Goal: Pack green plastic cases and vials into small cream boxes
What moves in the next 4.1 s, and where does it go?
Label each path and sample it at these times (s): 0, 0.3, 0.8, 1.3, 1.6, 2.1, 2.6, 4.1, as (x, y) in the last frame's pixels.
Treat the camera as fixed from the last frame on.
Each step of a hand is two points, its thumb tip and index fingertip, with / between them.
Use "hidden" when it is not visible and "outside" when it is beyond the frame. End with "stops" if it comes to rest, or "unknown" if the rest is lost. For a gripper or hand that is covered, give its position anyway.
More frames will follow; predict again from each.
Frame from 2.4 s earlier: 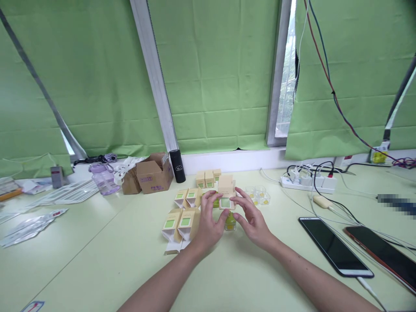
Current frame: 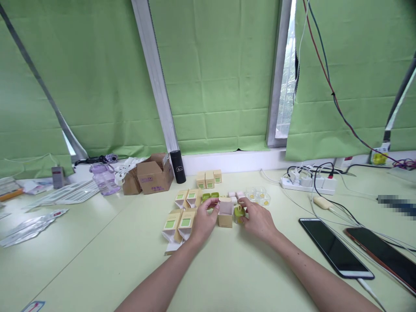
small cream box with green label: (226, 216) (225, 218) (226, 219) (226, 220) (228, 221) (230, 224) stops
green plastic case with clear lid: (239, 214) (239, 214) (240, 214) (243, 203) (241, 194) (232, 203) (232, 204) (230, 217)
left hand: (219, 205)/(220, 200) (215, 211)/(220, 199) (214, 216)/(220, 202) (215, 216)/(221, 203) (216, 216)/(222, 202) (219, 217)/(226, 203) stops
right hand: (245, 218)/(239, 204) (245, 219)/(239, 204) (245, 219)/(238, 205) (245, 207)/(242, 199) (245, 197)/(245, 187) (238, 206)/(233, 194) (238, 208)/(231, 197) (232, 213)/(229, 217)

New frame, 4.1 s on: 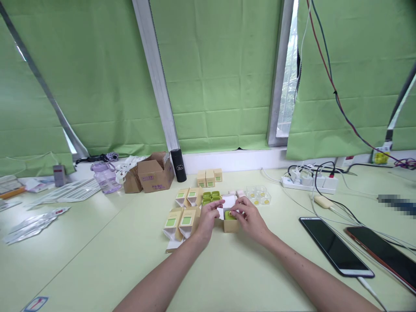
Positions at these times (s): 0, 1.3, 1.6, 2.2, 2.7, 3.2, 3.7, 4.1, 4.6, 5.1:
left hand: (220, 217)/(225, 203) (218, 212)/(225, 203) (221, 213)/(225, 203) (227, 212)/(225, 203) stops
right hand: (233, 212)/(229, 216) (245, 211)/(241, 200) (245, 213)/(240, 201) (243, 214)/(240, 201) (241, 213)/(239, 201) (233, 209)/(236, 202) (231, 211)/(235, 203) (231, 211)/(234, 203) (232, 212)/(234, 204) (236, 210)/(236, 209)

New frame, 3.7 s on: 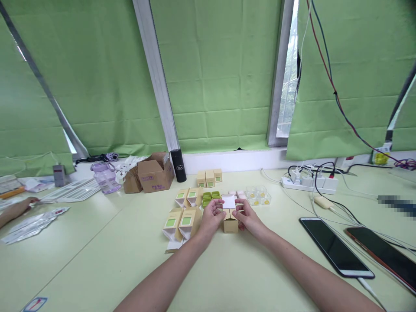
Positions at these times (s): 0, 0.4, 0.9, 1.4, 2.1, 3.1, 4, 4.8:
right hand: (231, 211)/(235, 203) (231, 212)/(234, 204) (231, 212)/(234, 205) (235, 210)/(236, 209) (236, 215)/(237, 217) (235, 216)/(236, 218) (235, 215)/(234, 206) (239, 215)/(238, 202)

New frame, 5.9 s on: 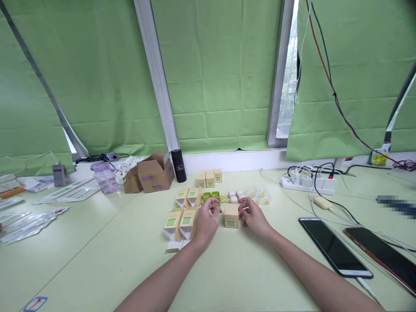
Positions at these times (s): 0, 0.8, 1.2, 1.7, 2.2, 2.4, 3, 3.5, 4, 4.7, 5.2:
small cream box with green label: (231, 216) (233, 214) (232, 203) (223, 179) (223, 181) hidden hidden hidden hidden (219, 179) (219, 179)
left hand: (218, 206)/(220, 205) (236, 218)/(235, 211) (232, 206)/(230, 201) (225, 180)/(224, 177) (224, 186)/(225, 176) (227, 189)/(227, 181) (226, 190)/(225, 182) (227, 188)/(224, 180) (228, 187)/(224, 177) (211, 204)/(213, 207) (214, 213)/(216, 206)
right hand: (241, 212)/(239, 203) (241, 213)/(240, 204) (240, 213)/(240, 204) (240, 213)/(239, 204) (240, 214)/(238, 204) (240, 214)/(238, 204) (240, 214)/(238, 204) (239, 214)/(238, 204) (240, 215)/(238, 205) (237, 214)/(235, 210) (236, 221)/(232, 220)

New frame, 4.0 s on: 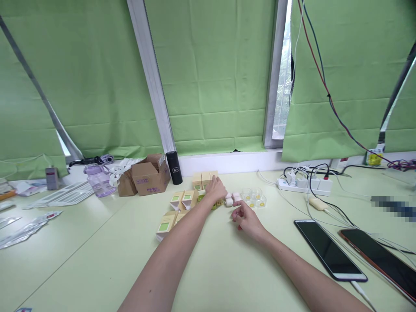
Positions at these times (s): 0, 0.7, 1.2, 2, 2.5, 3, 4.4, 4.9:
open green plastic case: (211, 205) (211, 205) (211, 205) (213, 211) (218, 213) (226, 211) stops
left hand: (224, 189)/(220, 179) (206, 207)/(207, 210) (209, 216)/(211, 209) (208, 218)/(211, 214) (208, 216)/(214, 215) (219, 217)/(225, 217) (223, 219)/(225, 207) (220, 214)/(223, 205)
right hand: (235, 218)/(233, 207) (232, 217)/(230, 213) (230, 224)/(227, 223) (231, 224)/(227, 219) (231, 222)/(227, 212) (231, 218)/(230, 199) (232, 217)/(232, 203) (232, 214)/(231, 205)

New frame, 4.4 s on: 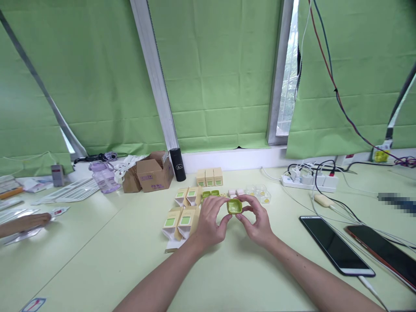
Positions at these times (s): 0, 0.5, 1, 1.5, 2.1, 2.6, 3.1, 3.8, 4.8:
open green plastic case: (235, 206) (233, 205) (231, 203) (231, 204) (233, 203) (233, 206) (233, 209) (217, 196) (219, 197)
left hand: (229, 214)/(231, 202) (226, 210)/(229, 200) (226, 207)/(226, 203) (226, 206)/(225, 209) (224, 206)/(226, 210) (228, 213)/(231, 196) (228, 215)/(235, 202) (219, 203)/(213, 191) (221, 204)/(214, 193)
right hand: (238, 212)/(238, 199) (238, 210)/(237, 201) (235, 212)/(236, 198) (235, 212)/(234, 200) (236, 209)/(234, 197) (237, 206)/(237, 196) (235, 207)/(237, 195) (239, 217)/(228, 208) (230, 207)/(225, 208)

